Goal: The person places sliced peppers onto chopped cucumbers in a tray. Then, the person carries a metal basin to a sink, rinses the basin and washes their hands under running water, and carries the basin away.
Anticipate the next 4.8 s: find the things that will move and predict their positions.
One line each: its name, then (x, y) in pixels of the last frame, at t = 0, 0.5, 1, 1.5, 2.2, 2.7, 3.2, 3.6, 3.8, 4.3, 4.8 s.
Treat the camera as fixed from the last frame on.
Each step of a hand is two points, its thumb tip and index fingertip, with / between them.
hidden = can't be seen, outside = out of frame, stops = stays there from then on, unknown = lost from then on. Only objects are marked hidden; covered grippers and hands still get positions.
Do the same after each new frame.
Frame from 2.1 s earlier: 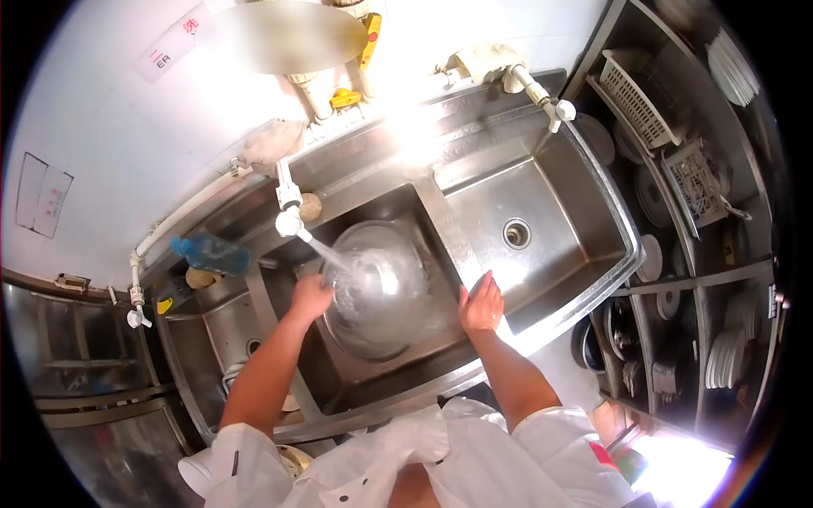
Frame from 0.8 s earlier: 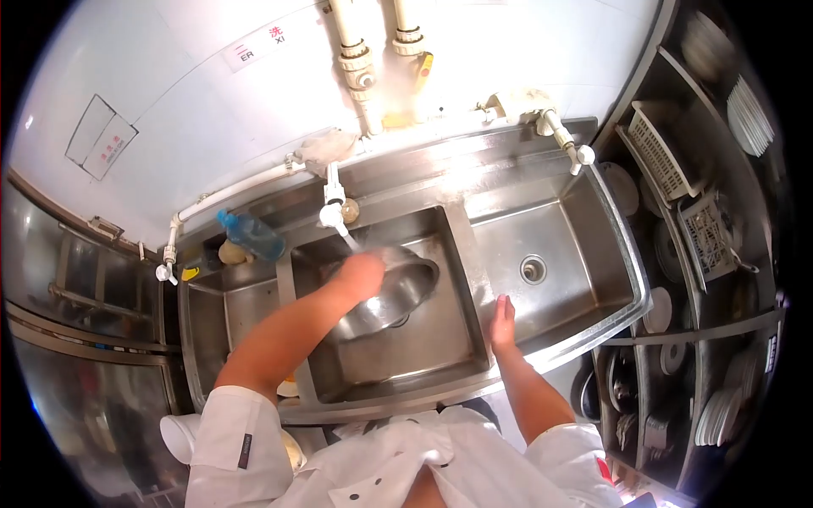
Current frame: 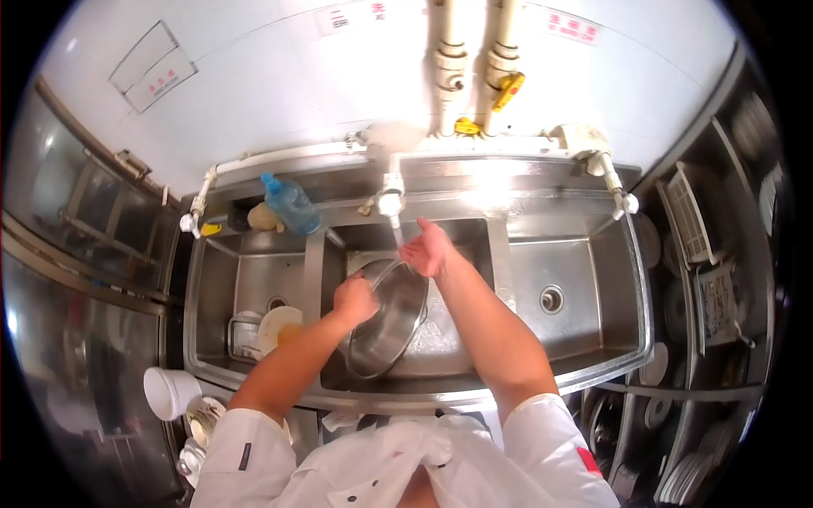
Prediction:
round stainless steel basin: (386, 317) (365, 296) (374, 283) (429, 299) (378, 298) (415, 288) (396, 308) (397, 321) (420, 309) (368, 304) (378, 327)
left hand: (372, 297)/(366, 292) (364, 297)/(363, 291) (399, 276)/(403, 269) (420, 282)/(426, 275) (393, 282)/(391, 276) (411, 283)/(416, 278) (358, 314)/(359, 312) (370, 376)/(371, 372) (380, 352)/(379, 346) (324, 341)/(327, 334) (325, 351)/(319, 358)
right hand: (420, 217)/(411, 240) (408, 211)/(404, 237) (409, 191)/(404, 230) (414, 183)/(406, 220) (363, 187)/(385, 183) (377, 221)/(381, 202) (394, 223)/(388, 218) (394, 223)/(389, 217) (394, 222)/(390, 216) (389, 207)/(389, 212) (398, 203)/(409, 225)

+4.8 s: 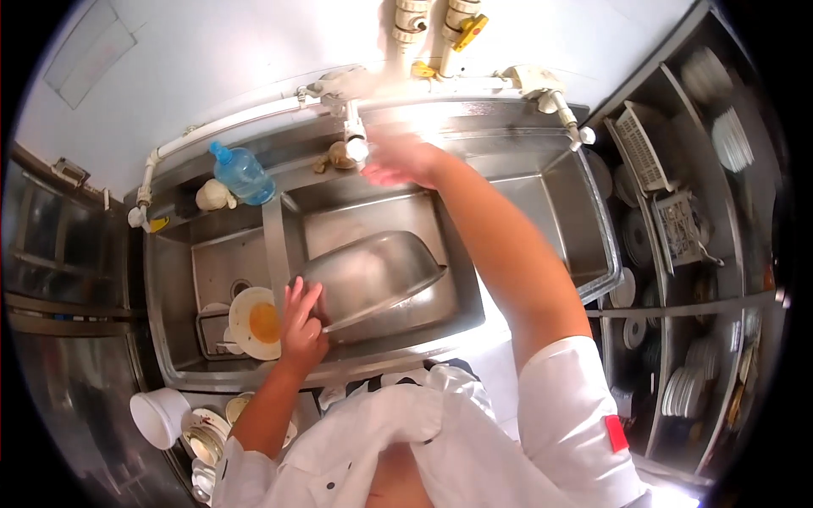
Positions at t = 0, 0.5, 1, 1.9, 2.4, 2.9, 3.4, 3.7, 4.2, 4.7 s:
round stainless steel basin: (368, 279) (392, 307) (449, 348) (414, 370) (462, 331) (602, 453) outside outside outside outside
left hand: (317, 319)/(312, 328) (324, 341)/(315, 352) (411, 386)/(407, 395) (342, 391)/(358, 381) (386, 383)/(386, 360) (595, 448)/(595, 446) (615, 496)/(615, 495) outside outside outside
right hand: (370, 144)/(381, 168) (488, 263)/(485, 255) (487, 291)/(480, 272) (519, 396)/(519, 397) (516, 465)/(510, 469) (541, 485)/(534, 485) outside outside outside outside

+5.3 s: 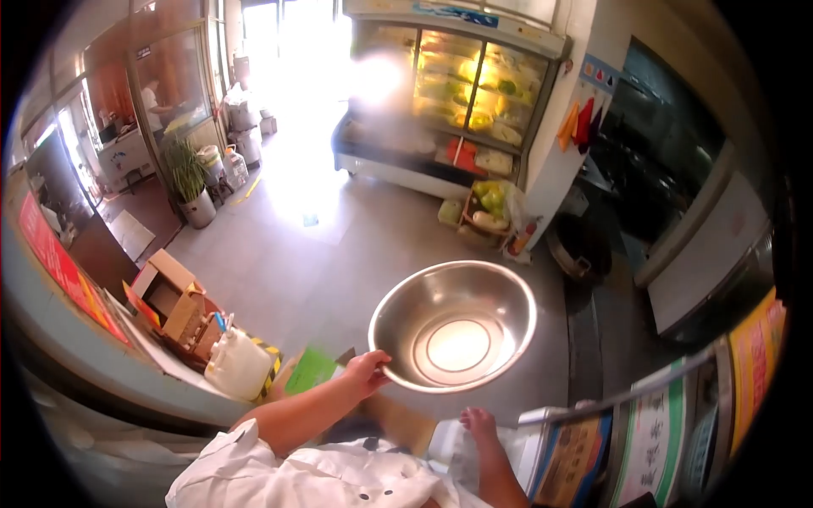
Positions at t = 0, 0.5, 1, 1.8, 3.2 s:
round stainless steel basin: (452, 326) (327, 239) (270, 195) (195, 198) (118, 172)

